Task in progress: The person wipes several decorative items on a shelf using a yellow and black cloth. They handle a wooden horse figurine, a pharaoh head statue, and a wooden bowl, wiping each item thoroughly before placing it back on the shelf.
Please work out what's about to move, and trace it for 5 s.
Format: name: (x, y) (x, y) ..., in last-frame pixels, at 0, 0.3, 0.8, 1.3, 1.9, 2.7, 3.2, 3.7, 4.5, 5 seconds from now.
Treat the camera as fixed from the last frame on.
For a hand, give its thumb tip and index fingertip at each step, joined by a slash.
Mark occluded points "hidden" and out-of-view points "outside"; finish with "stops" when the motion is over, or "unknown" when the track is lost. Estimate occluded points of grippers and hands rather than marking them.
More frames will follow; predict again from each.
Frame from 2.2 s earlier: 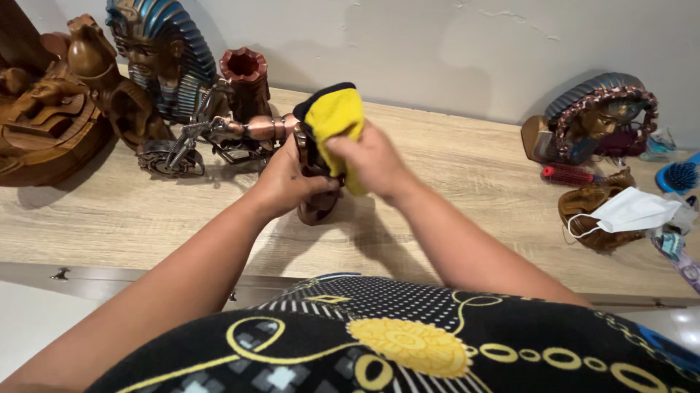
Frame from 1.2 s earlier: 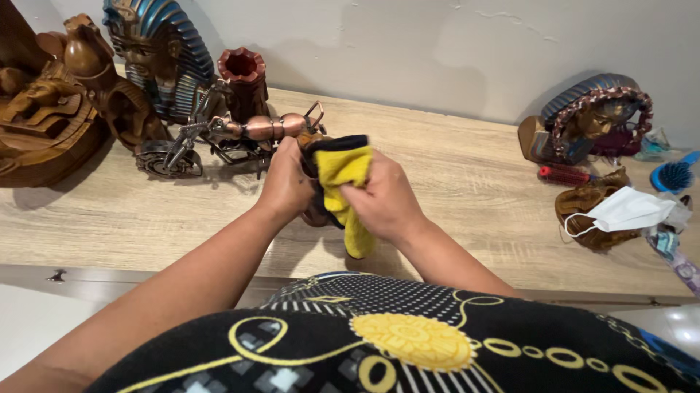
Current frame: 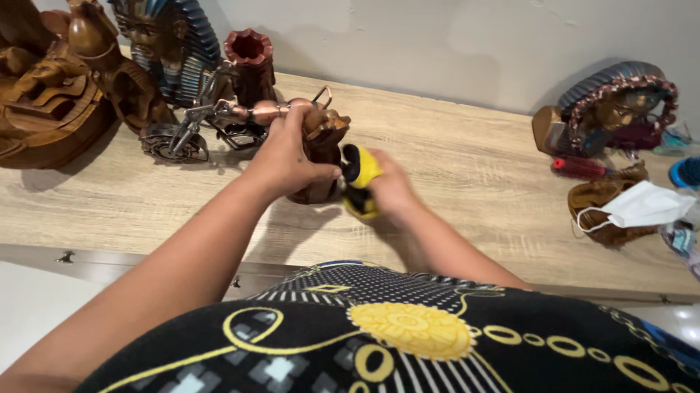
yellow and black cloth: (360, 175) (385, 160) (378, 152) (330, 109) (325, 103) (477, 125) (418, 169) (414, 140) (274, 166) (243, 166)
carved wooden animal figurine: (323, 156) (313, 164) (308, 158) (306, 162) (296, 158) (331, 149) (333, 76) (339, 72) (292, 68) (292, 68)
left hand: (336, 172)/(314, 106) (338, 160)/(321, 109) (306, 161)/(307, 116) (305, 166)/(303, 121) (296, 166)/(296, 120) (329, 150)/(328, 108) (337, 52)/(340, 17) (354, 45)/(344, 35) (233, 174)/(228, 134) (272, 193)/(269, 153)
right hand: (362, 176)/(359, 143) (381, 172)/(377, 131) (399, 173)/(400, 151) (347, 140)/(339, 135) (354, 117)/(342, 98) (474, 126)/(476, 120) (427, 201)/(414, 191) (389, 190)/(391, 164) (329, 209)/(327, 192) (300, 210)/(300, 193)

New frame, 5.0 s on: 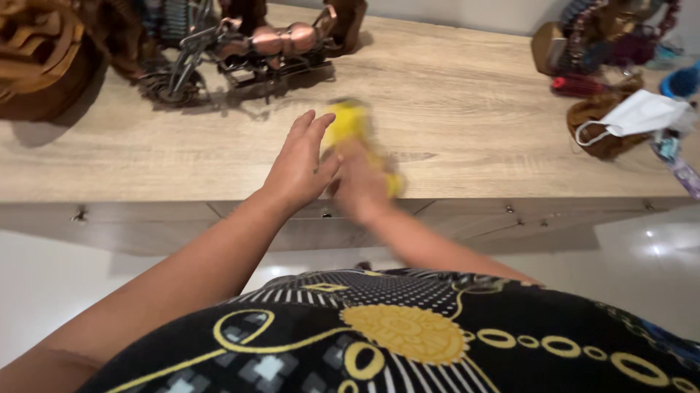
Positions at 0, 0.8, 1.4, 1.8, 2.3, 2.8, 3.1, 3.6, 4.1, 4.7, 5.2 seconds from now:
yellow and black cloth: (348, 129) (637, 153) (637, 153) (554, 156) (493, 144) (474, 158) (477, 171) (533, 128) outside outside outside
blue and gold pharaoh bust: (591, 33) (591, 33) (591, 33) (607, 33) (542, 31) (446, 68) (436, 88) (439, 90) (438, 118) (433, 127) (442, 121)
patterned braided headband: (596, 13) outside outside outside outside stops
left hand: (337, 158)/(329, 114) (471, 141)/(464, 97) (509, 140)/(502, 101) (457, 175)/(454, 147) (397, 142)/(395, 130) (395, 159)/(385, 152) (391, 140)/(386, 146) (398, 86)/(402, 98) (536, 52)/(562, 13) (542, 57)/(540, 32) (535, 45)/(538, 5)
right hand: (350, 175)/(345, 157) (576, 76)/(586, 60) (683, 58)/(696, 46) (674, 11)/outside (610, 14)/outside (545, 48)/outside (553, 50)/(530, 9) (553, 50)/(530, 15) (551, 45)/(531, 20) (553, 48)/(533, 21) (564, 56)/(538, 21)

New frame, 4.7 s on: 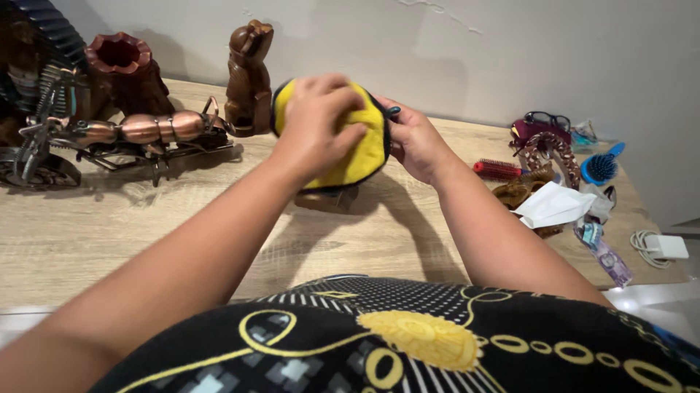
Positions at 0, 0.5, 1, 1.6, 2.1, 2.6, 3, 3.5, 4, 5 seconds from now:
yellow and black cloth: (355, 142) (330, 141) (342, 127) (339, 123) (336, 127) (334, 127) (328, 133) (300, 185) (340, 137) (297, 162)
blue and gold pharaoh bust: (334, 180) (343, 174) (334, 173) (334, 172) (335, 170) (335, 172) (331, 166) (340, 147) (340, 175) (342, 159)
left hand: (354, 128)/(348, 106) (344, 117)/(354, 83) (367, 102)/(369, 91) (357, 85)/(359, 82) (361, 99)/(361, 93) (359, 96)/(359, 91) (364, 103)/(350, 89) (306, 139)/(309, 107) (371, 100)/(360, 91) (317, 132)/(314, 89)
right hand: (375, 119)/(364, 96) (380, 127)/(365, 96) (371, 137)/(362, 104) (368, 138)/(360, 106) (370, 139)/(359, 102) (371, 137)/(359, 100) (355, 144)/(356, 98) (367, 131)/(360, 91) (370, 133)/(361, 94) (340, 95)/(332, 88)

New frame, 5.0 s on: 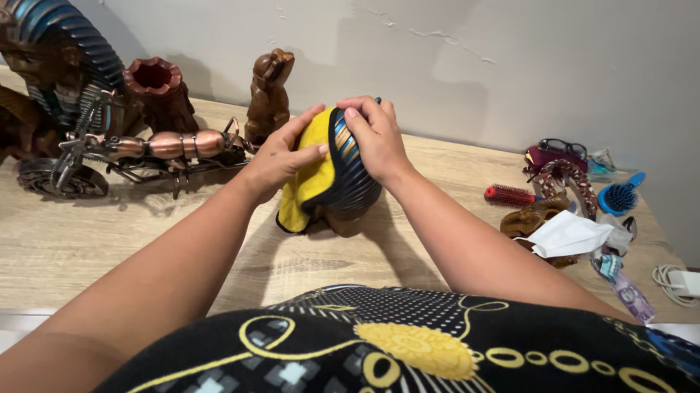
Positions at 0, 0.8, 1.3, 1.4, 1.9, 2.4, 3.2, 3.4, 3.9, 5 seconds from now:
yellow and black cloth: (310, 175) (337, 168) (308, 183) (304, 183) (310, 172) (288, 211) (432, 119) (385, 127) (371, 110) (364, 158)
blue and gold pharaoh bust: (350, 175) (357, 187) (342, 157) (345, 160) (350, 159) (338, 161) (340, 175) (350, 173) (347, 180) (316, 175)
left hand: (327, 149)/(326, 110) (357, 143)/(338, 98) (324, 154)/(295, 117) (326, 140)/(304, 111) (322, 98)/(330, 109) (281, 154)/(285, 161) (377, 151)/(335, 96) (371, 164)/(340, 99) (371, 168)/(345, 103) (331, 176)/(345, 106)
right hand: (350, 115)/(342, 109) (366, 106)/(373, 87) (364, 104)/(366, 87) (365, 105)/(365, 87) (363, 109)/(354, 88) (360, 108)/(357, 84) (451, 86)/(434, 89) (380, 112)/(379, 111) (366, 109)/(378, 117) (355, 127)/(353, 131)

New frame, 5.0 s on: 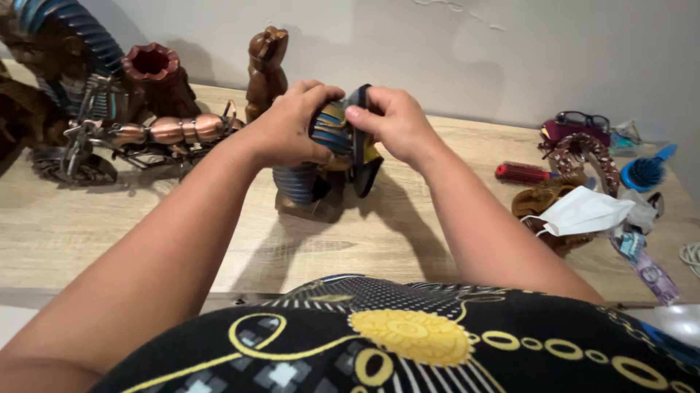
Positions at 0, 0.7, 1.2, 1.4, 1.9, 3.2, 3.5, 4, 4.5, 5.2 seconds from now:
yellow and black cloth: (363, 142) (419, 108) (341, 211) (329, 208) (324, 216) (322, 133) (350, 160) (344, 123) (349, 163) (298, 141)
blue and gold pharaoh bust: (314, 162) (315, 155) (320, 148) (317, 147) (325, 142) (295, 155) (318, 141) (315, 148) (317, 142) (257, 149)
left hand: (329, 162)/(341, 89) (332, 150)/(324, 87) (339, 135)/(324, 83) (340, 131)/(323, 81) (347, 130)/(320, 83) (300, 57)/(313, 52) (302, 82)/(300, 68) (324, 163)/(303, 52) (339, 145)/(297, 74) (285, 179)/(213, 127)
right hand: (352, 110)/(351, 115) (477, 58)/(456, 68) (325, 179)/(326, 189) (326, 179)/(327, 191) (319, 179)/(331, 176) (328, 103)/(336, 81) (331, 188)/(335, 151) (350, 121)/(337, 115) (357, 131)/(329, 139) (302, 144)/(295, 126)

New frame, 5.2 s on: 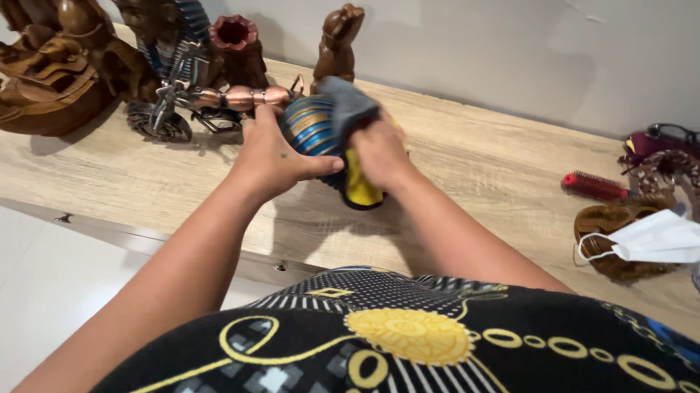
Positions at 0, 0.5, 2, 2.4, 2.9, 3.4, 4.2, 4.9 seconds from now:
yellow and black cloth: (353, 131) (370, 150) (396, 152) (392, 162) (396, 167) (420, 132) (433, 139) (414, 164)
blue and gold pharaoh bust: (314, 136) (323, 138) (338, 149) (338, 140) (339, 141) (347, 144) (371, 146) (343, 160)
left hand: (338, 169)/(276, 111) (345, 171)/(286, 101) (334, 177)/(285, 103) (343, 162)/(290, 97) (343, 163)/(289, 101) (350, 185)/(296, 98) (327, 205)/(339, 116) (304, 213)/(300, 141)
right hand: (357, 135)/(352, 115) (371, 131)/(366, 136) (404, 120)/(391, 119) (389, 172)/(388, 153) (384, 178)/(391, 146) (424, 121)/(411, 109) (446, 109)/(425, 105) (427, 133)/(416, 125)

